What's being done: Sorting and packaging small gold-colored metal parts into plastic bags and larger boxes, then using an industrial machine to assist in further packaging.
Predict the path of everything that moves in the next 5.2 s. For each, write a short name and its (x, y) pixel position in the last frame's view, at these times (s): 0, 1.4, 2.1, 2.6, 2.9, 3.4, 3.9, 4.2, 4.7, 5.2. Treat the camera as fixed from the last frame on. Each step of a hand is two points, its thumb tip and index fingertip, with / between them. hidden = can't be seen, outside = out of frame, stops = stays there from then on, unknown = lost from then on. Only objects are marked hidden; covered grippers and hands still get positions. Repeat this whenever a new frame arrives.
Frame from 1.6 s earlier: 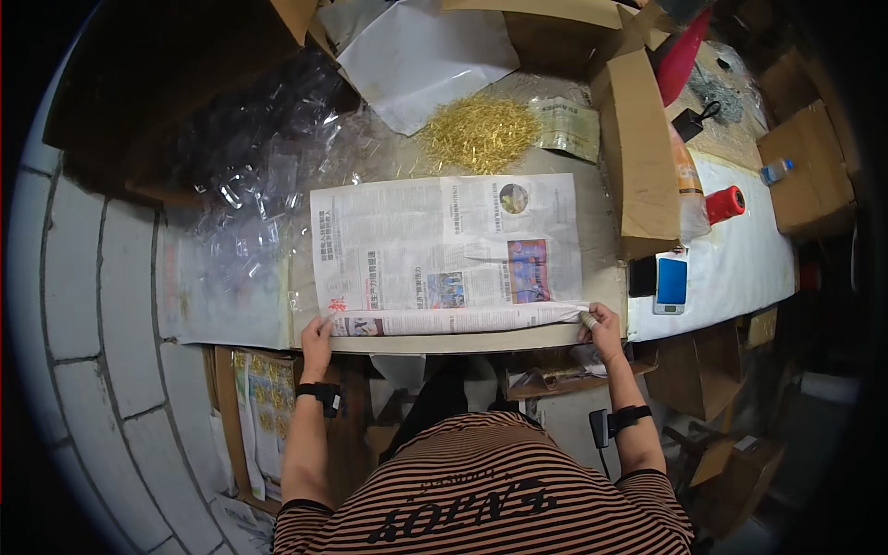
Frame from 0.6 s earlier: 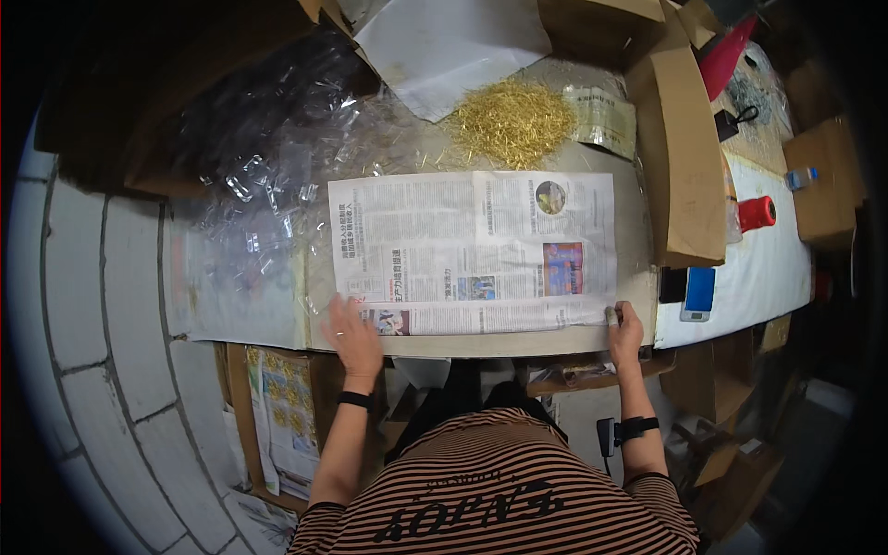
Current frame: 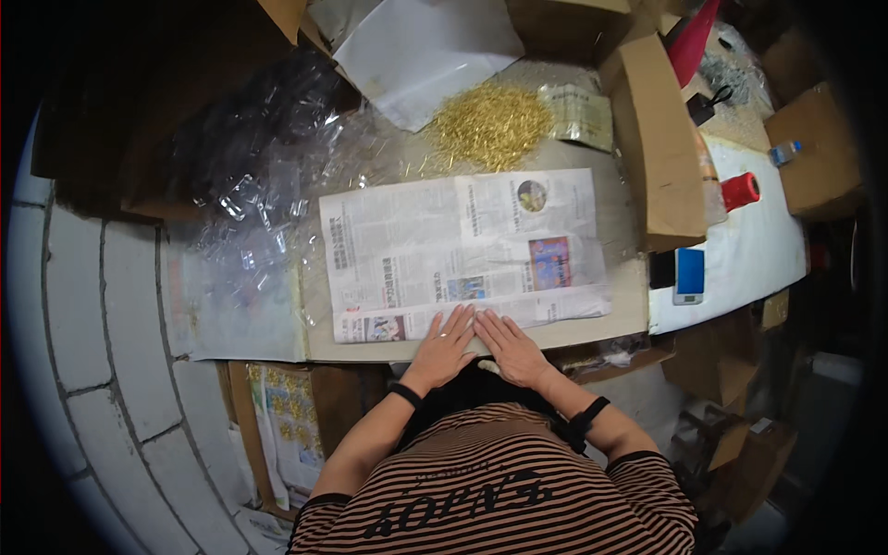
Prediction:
folded newspaper sheet: (463, 255) (498, 265) (248, 317) (247, 534) (283, 554) (288, 543) (289, 544) (283, 535) (286, 522) (262, 531)
long dark flat tool: hidden (295, 552) (295, 552) (295, 552) (291, 546) (284, 538) (277, 529) (244, 516) (271, 532) hidden
left hand: (472, 355)/(473, 319) (397, 280)/(424, 270) (230, 431)/(234, 418) outside outside outside outside outside (314, 552)/(308, 543) outside
right hand: (491, 355)/(488, 320) (593, 324)/(566, 263) (309, 343)/(290, 316) (257, 503)/(254, 498) (281, 540)/(282, 538) (311, 535)/(302, 540) (281, 525)/(275, 527) (251, 508)/(244, 511) (281, 527)/(276, 526) (295, 453)/(283, 449)

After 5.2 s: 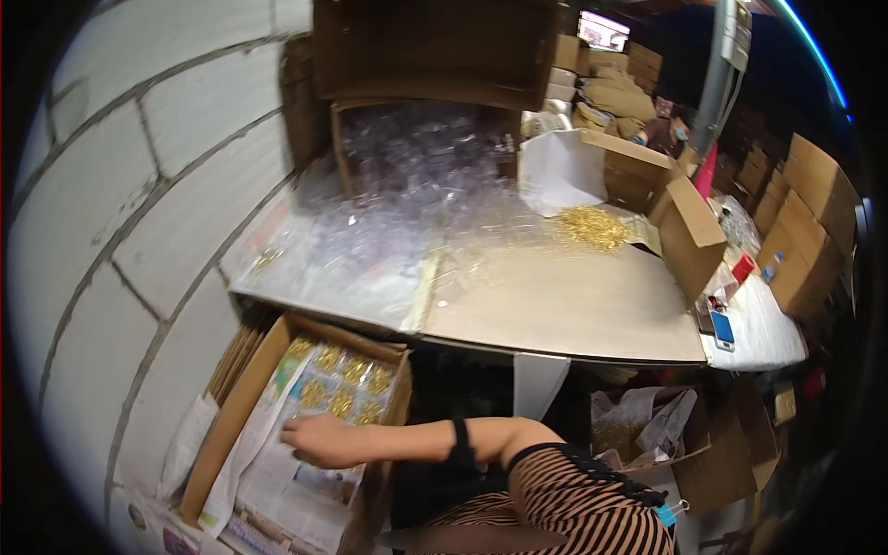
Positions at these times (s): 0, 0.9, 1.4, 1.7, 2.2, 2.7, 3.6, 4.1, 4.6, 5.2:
small folded paper scoop: (642, 233) (645, 234) (645, 239) (632, 223) (620, 262) (611, 264) (631, 312) (648, 295) (645, 268) (619, 281)
pile of gold metal pins: (592, 228) (592, 228) (592, 228) (592, 228) (592, 228) (592, 228) (592, 233) (597, 224) (607, 250) (576, 275)
right hand: (306, 452)/(292, 439) (651, 243)/(659, 250) (644, 256)/(646, 255) (634, 260)/(636, 236) (620, 295)/(618, 280) (643, 268)/(657, 256) (650, 333)/(642, 334) (656, 316)/(650, 313) (659, 278)/(642, 279) (609, 281)/(606, 288)

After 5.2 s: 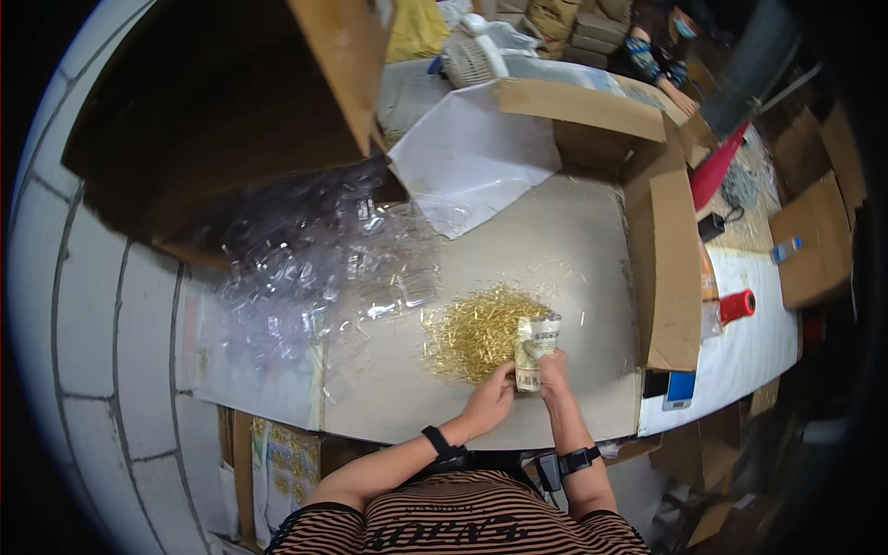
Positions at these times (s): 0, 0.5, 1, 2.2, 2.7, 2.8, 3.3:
small folded paper scoop: (536, 351) (602, 321) (577, 274) (562, 263) (607, 311) (602, 323) (529, 316)
pile of gold metal pins: (486, 333) (544, 300) (514, 253) (494, 257) (548, 321) (534, 317) (467, 300)
left hand: (507, 388)/(515, 369) (351, 416)/(337, 396) (358, 374)/(341, 356) stops
right hand: (527, 344)/(526, 343) (587, 310)/(586, 303) (561, 266)/(564, 260) (559, 260)/(555, 257) (601, 302)/(604, 296) (590, 308)/(590, 301) (525, 310)/(519, 309)

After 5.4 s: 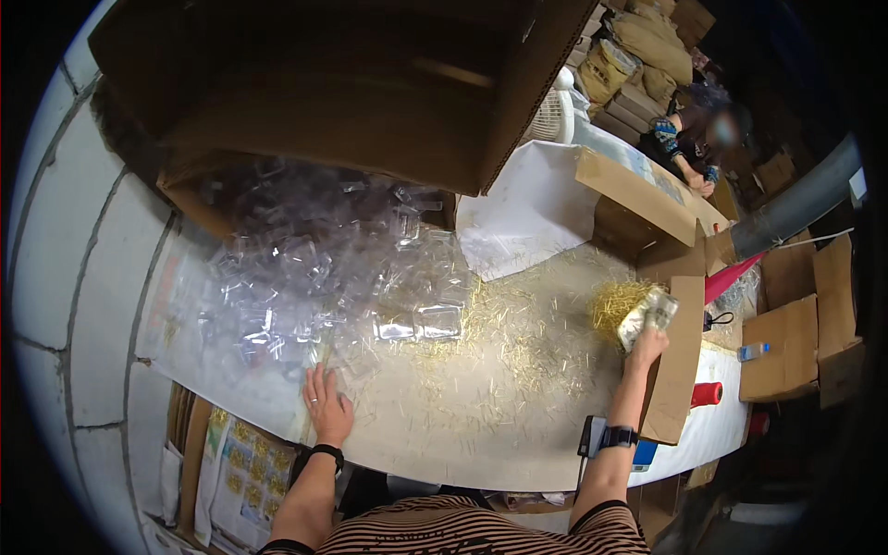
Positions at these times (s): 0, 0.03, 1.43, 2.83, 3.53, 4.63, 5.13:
small folded paper scoop: (647, 318) (651, 322) (639, 321) (626, 296) stops
pile of gold metal pins: (622, 307) (626, 308) (614, 305) (600, 272) stops
left hand: (342, 398)/(331, 373) (343, 398)/(332, 374) (341, 398)/(331, 372) (321, 391)/(318, 367) (298, 359)/(288, 346) (352, 482)/(355, 472) (359, 486)/(367, 483)
right hand: (652, 313)/(643, 315) (651, 315)/(642, 318) (645, 315)/(638, 321) (579, 432)/(599, 415) (586, 470)/(606, 465) (448, 400)/(482, 384) (434, 387)/(456, 360)

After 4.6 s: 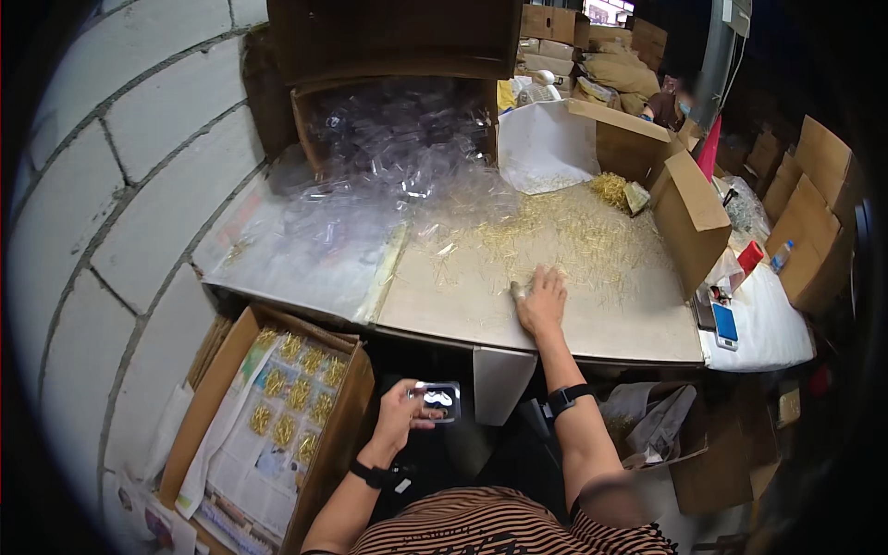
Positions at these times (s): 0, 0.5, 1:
small clear plastic box: (434, 402) (438, 443) (469, 447)
left hand: (422, 401)/(425, 388) (426, 429)/(436, 430) (459, 422)/(469, 430)
right hand: (519, 287)/(547, 268) (504, 265)/(518, 244) (513, 293)/(524, 275)

